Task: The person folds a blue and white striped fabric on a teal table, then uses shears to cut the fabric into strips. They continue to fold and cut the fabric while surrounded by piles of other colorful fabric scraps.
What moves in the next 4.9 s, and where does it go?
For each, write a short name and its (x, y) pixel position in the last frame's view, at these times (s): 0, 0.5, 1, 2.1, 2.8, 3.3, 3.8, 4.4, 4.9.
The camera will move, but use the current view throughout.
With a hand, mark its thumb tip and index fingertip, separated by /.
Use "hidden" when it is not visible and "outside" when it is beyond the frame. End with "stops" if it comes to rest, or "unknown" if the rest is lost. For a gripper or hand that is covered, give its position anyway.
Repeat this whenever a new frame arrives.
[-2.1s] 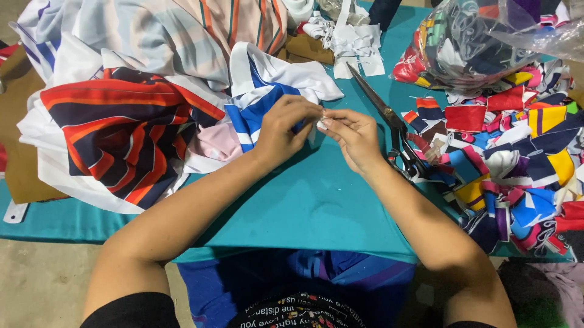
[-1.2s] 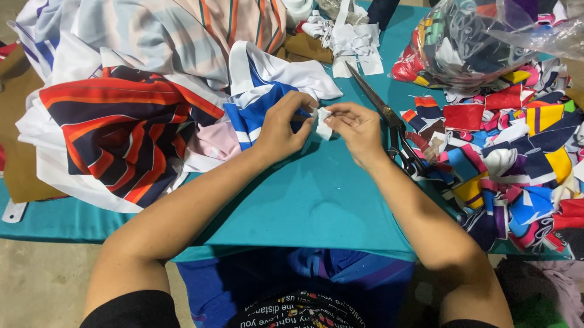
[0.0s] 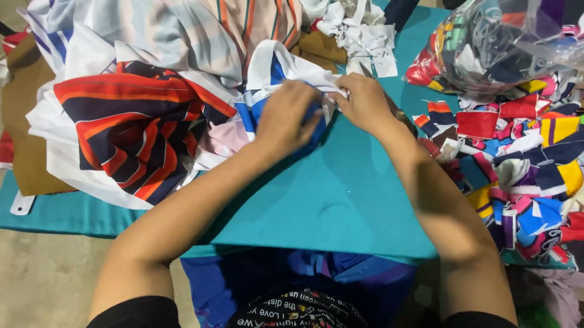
blue and white striped fabric: (287, 84) (379, 106) (335, 128) (343, 147) (341, 142) (336, 133) (354, 136) (347, 119) (347, 105)
left hand: (318, 112)/(318, 102) (320, 123)/(315, 131) (303, 111)/(279, 90) (287, 146)/(312, 97) (305, 162)/(338, 140) (292, 143)/(320, 103) (288, 118)/(318, 103) (329, 167)/(328, 161) (338, 161)/(329, 138)
right hand: (331, 94)/(335, 87) (449, 61)/(449, 40) (347, 80)/(352, 56) (406, 124)/(385, 133) (339, 58)/(338, 55) (345, 97)/(357, 86) (398, 131)/(391, 139) (391, 104)/(397, 115) (356, 141)/(365, 140)

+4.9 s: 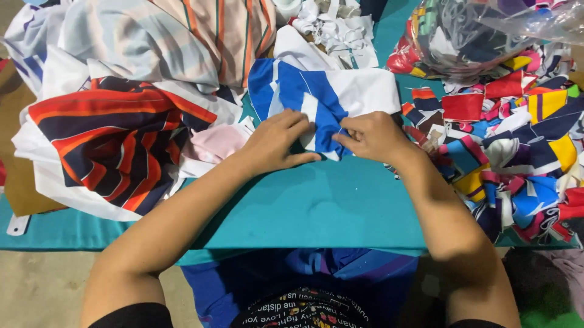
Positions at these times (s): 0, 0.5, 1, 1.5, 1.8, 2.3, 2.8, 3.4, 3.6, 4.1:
blue and white striped fabric: (321, 98) (316, 91) (320, 100) (320, 101) (322, 133) (318, 156) (316, 157) stops
left hand: (320, 156)/(309, 134) (277, 105)/(287, 101) (304, 115)/(305, 115) (303, 129)/(301, 124) (301, 147)/(301, 158) (313, 158)/(315, 160) (285, 129)/(290, 118) (294, 116)/(288, 106) (287, 114)/(283, 91) (292, 91)/(286, 73)
right hand: (338, 134)/(347, 132) (329, 126)/(346, 107) (367, 93)/(363, 109) (367, 116)/(352, 101) (380, 117)/(353, 122) (347, 133)/(341, 128) (333, 96)/(331, 74) (349, 95)/(352, 81) (343, 111)/(338, 101) (352, 95)/(352, 79)

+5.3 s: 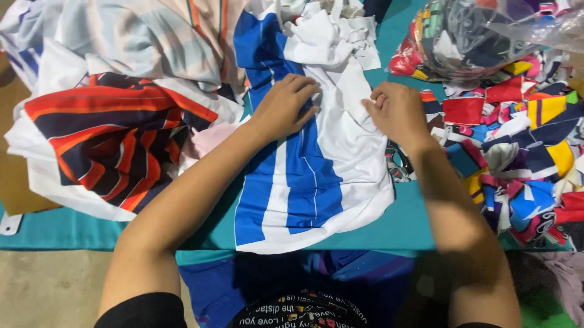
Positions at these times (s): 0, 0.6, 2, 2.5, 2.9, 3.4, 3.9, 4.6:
blue and white striped fabric: (315, 141) (312, 139) (308, 137) (331, 137) (331, 140) (341, 144) (333, 141) (330, 128)
large black shears: (394, 157) (385, 108) (286, 120) (292, 115) stops
left hand: (316, 109)/(317, 94) (297, 98)/(300, 85) (283, 66)/(283, 72) (277, 62)/(282, 65) (277, 62)/(281, 66) (275, 63)/(278, 68) (277, 65)/(280, 66) (287, 65)/(287, 71)
right hand: (366, 105)/(373, 100) (380, 109)/(389, 100) (320, 122)/(336, 105) (418, 104)/(411, 90) (385, 164)/(404, 172) (495, 140)/(513, 130) (335, 52)/(345, 48) (319, 34)/outside

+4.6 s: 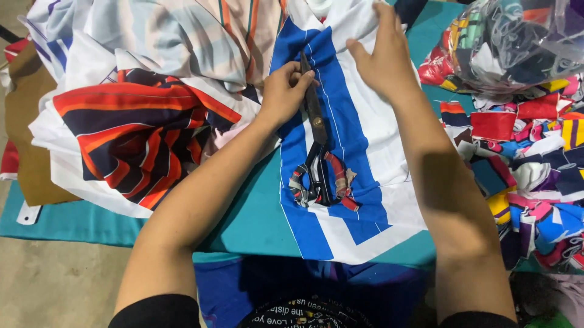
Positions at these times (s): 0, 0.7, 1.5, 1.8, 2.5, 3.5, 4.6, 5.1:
blue and white striped fabric: (351, 137) (373, 133) (344, 133) (359, 136) stops
large black shears: (317, 122) (358, 132) (394, 117) (400, 111) (322, 151) (306, 155) (317, 152) (327, 149)
left hand: (313, 71)/(312, 76) (350, 70)/(355, 88) (310, 20)/(312, 15) (344, 52)/(342, 36) (326, 115)/(342, 129) (308, 120)/(320, 132) (315, 121)/(330, 120) (331, 114)/(342, 126)
right hand: (349, 40)/(373, 6) (346, 138)/(348, 131) (390, 111)/(388, 101) (395, 105)/(392, 89) (315, 148)/(308, 150) (341, 232)/(333, 213) (317, 218)/(331, 188) (319, 229)/(343, 188)

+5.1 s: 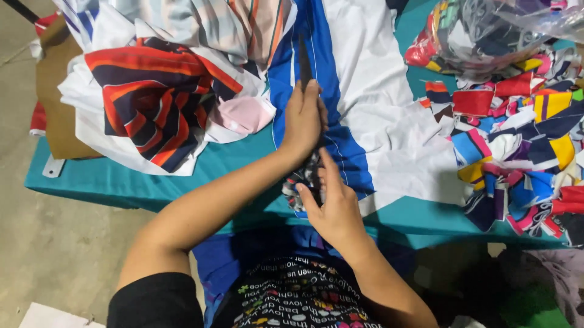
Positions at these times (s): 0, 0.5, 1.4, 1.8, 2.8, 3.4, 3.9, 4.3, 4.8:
blue and white striped fabric: (347, 114) (347, 114) (339, 126) (336, 123) (340, 124) (341, 120) (339, 118) (339, 119) (343, 121)
large black shears: (308, 114) (377, 124) (421, 108) (403, 110) (395, 108) (392, 107) (390, 105) (397, 105) (400, 105)
left hand: (311, 82)/(322, 94) (353, 94)/(343, 94) (298, 130)/(306, 113) (297, 143)/(316, 144) (302, 137)/(319, 142) (310, 141)/(324, 142) (308, 132)/(329, 127) (309, 134)/(331, 140) (315, 127)/(333, 119)
right hand: (301, 187)/(322, 149) (354, 172)/(368, 143) (375, 138)/(411, 121) (367, 136)/(400, 118) (363, 143)/(395, 118) (362, 146)/(392, 118) (375, 151)/(394, 117) (374, 146)/(400, 113) (374, 145)/(401, 112)

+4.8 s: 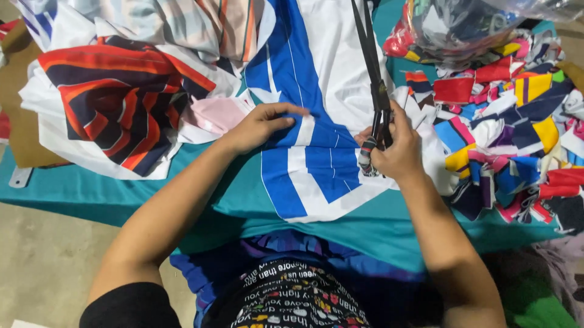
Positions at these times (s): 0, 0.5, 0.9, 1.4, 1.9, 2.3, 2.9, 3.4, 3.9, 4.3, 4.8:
blue and white striped fabric: (324, 114) (324, 102) (326, 107) (326, 102) (324, 101) (326, 99) (330, 84) (337, 87) (330, 77) (329, 85) (325, 91)
large black shears: (380, 94) (360, 71) (373, 74) (375, 71) (383, 69) (363, 76) (382, 82) (341, 96) (345, 92) (343, 95) (365, 108)
left hand: (293, 119)/(311, 111) (296, 90)/(314, 81) (299, 92)/(315, 87) (299, 89)/(316, 76) (311, 108)/(309, 60) (310, 126)/(315, 72) (310, 99)/(306, 57) (306, 118)/(321, 110) (305, 117)/(318, 119) (308, 112)/(324, 114) (301, 139)/(317, 109)
right hand: (356, 136)/(381, 101) (341, 124)/(362, 87) (354, 116)/(379, 85) (358, 111)/(384, 80) (361, 107)/(392, 77) (357, 119)/(372, 85) (361, 115)/(390, 84) (356, 145)/(355, 102) (359, 137)/(360, 94) (360, 138)/(358, 98) (374, 158)/(378, 115)

